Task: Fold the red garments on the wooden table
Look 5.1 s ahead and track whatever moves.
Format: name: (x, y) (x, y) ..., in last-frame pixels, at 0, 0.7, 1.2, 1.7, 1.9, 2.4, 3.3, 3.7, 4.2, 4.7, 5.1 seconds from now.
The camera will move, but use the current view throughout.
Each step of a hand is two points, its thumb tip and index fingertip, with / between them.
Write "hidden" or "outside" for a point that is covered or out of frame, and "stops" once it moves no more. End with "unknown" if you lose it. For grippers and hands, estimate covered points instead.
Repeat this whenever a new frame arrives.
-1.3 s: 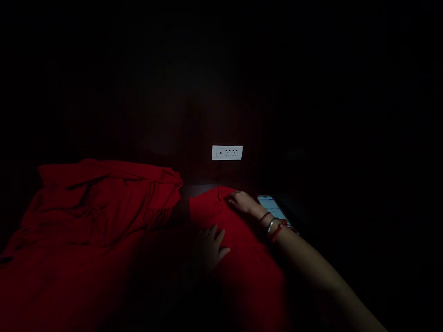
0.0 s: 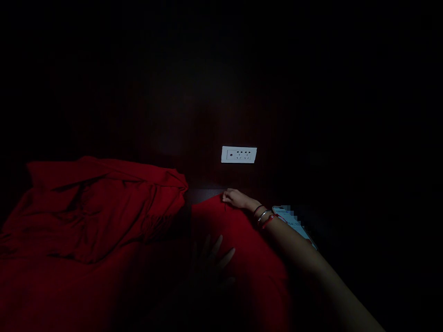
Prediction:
red long-sleeved top with drawstrings: (241, 253) (242, 257) (239, 272) (240, 286) (240, 286) (238, 278) (237, 270) (239, 278) (240, 286) (232, 284) (234, 285)
left hand: (229, 280)/(234, 250) (232, 279)/(229, 244) (209, 276)/(209, 248) (205, 278)/(205, 250) (203, 276)/(201, 247) (216, 260)/(214, 234) (212, 245)/(208, 228) (211, 255)/(211, 235) outside outside (13, 308)/(17, 275)
right hand: (224, 201)/(225, 203) (230, 225)/(225, 213) (234, 250)/(228, 230) (233, 267)/(229, 241) (225, 272)/(222, 243) (242, 257)/(241, 232) (246, 238)/(248, 221) (240, 256)/(241, 232) (148, 303)/(151, 262) (112, 323)/(113, 282) outside/(117, 287)

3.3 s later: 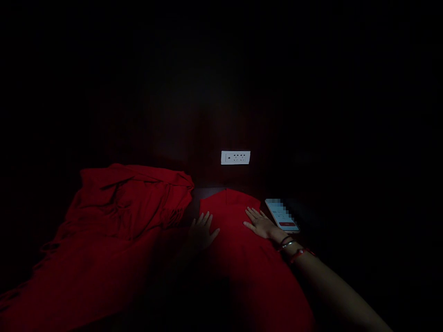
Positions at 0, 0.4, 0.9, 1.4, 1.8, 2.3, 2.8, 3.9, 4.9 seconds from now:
red long-sleeved top with drawstrings: (237, 247) (238, 252) (238, 252) (233, 250) (234, 251) (236, 251) (239, 254) (230, 263) (246, 257)
left hand: (216, 229)/(213, 217) (216, 236)/(215, 222) (78, 275)/(65, 259) outside/(7, 273) (89, 264)/(85, 245) (184, 273)/(189, 251) (173, 277)/(180, 255) (195, 235)/(198, 208) (229, 271)/(226, 243)
right hand: (243, 222)/(245, 211) (238, 235)/(239, 219) (175, 261)/(173, 239) (152, 274)/(148, 251) (155, 279)/(151, 255) (235, 253)/(234, 234) (236, 250)/(236, 232) (196, 224)/(190, 225) (237, 235)/(239, 220)

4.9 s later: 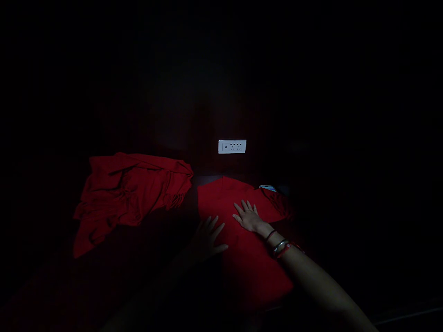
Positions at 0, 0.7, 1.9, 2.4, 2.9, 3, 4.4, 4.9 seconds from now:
red long-sleeved top with drawstrings: (239, 232) (211, 234) (213, 228) (210, 226) (211, 227) (211, 227) (209, 233) (227, 235)
left hand: (224, 243)/(222, 221) (204, 236)/(204, 214) (191, 193)/(182, 188) (178, 197)/(183, 191) (186, 200)/(184, 195) (185, 199)/(184, 194) (97, 245)/(105, 238) unknown
right hand: (231, 215)/(234, 203) (233, 206)/(233, 196) (207, 204)/(206, 194) (190, 212)/(181, 212) (204, 212)/(206, 213) (202, 211)/(203, 212) (232, 211)/(228, 199) (225, 216)/(227, 203)

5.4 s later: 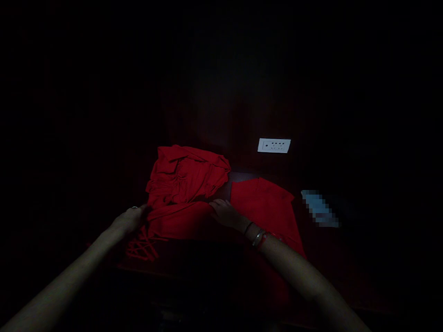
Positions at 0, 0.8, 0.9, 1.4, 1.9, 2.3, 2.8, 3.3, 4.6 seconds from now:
red long-sleeved top with drawstrings: (262, 232) (262, 225) (261, 223) (264, 229) (266, 228) (267, 229) (266, 230) (270, 232) (267, 226)
left hand: (146, 217)/(151, 209) (152, 186)/(158, 178) (163, 194)/(171, 182) (191, 229)/(195, 217) (255, 230)/(254, 211) (251, 229)/(247, 207) (252, 226)/(247, 204) (253, 224)/(255, 204) (247, 192)/(245, 189)
right hand: (212, 213)/(209, 204) (204, 198)/(202, 194) (207, 208)/(203, 198) (255, 224)/(250, 209) (282, 239)/(274, 221) (304, 238)/(295, 223) (285, 232)/(275, 224) (295, 234)/(282, 215) (270, 187)/(267, 186)

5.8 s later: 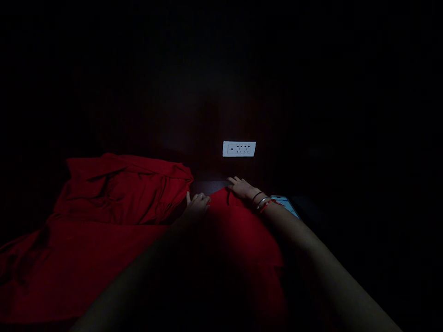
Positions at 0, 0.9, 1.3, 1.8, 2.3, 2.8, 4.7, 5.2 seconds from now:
red long-sleeved top with drawstrings: (237, 245) (235, 262) (236, 261) (239, 263) (241, 260) (240, 260) (237, 249) (235, 248)
left hand: (209, 204)/(210, 201) (187, 252)/(187, 234) (186, 252)/(188, 233) (187, 252)/(187, 233) (184, 252)/(186, 233) (183, 253)/(183, 233) unknown
right hand: (232, 190)/(228, 190) (244, 267)/(242, 247) (250, 271)/(245, 251) (270, 273)/(257, 259) (236, 241)/(235, 221) (235, 242)/(234, 223) (218, 194)/(218, 193) (217, 191)/(212, 182)

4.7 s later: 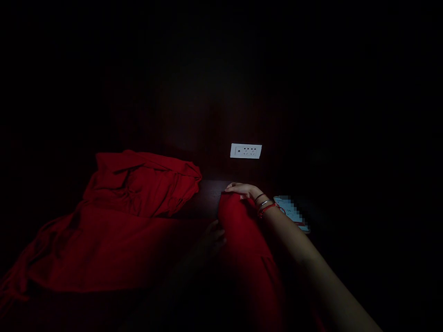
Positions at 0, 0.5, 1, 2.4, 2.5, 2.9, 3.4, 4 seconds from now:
red long-sleeved top with drawstrings: (242, 243) (241, 241) (239, 242) (247, 251) (247, 252) (250, 255) (253, 257) (251, 252)
right hand: (225, 192)/(226, 191) (225, 189)/(221, 180) (220, 190)/(216, 182) (261, 229)/(254, 220) (264, 228)/(258, 220) (277, 249)/(275, 249) (297, 278)/(295, 269) (270, 231)/(274, 222)

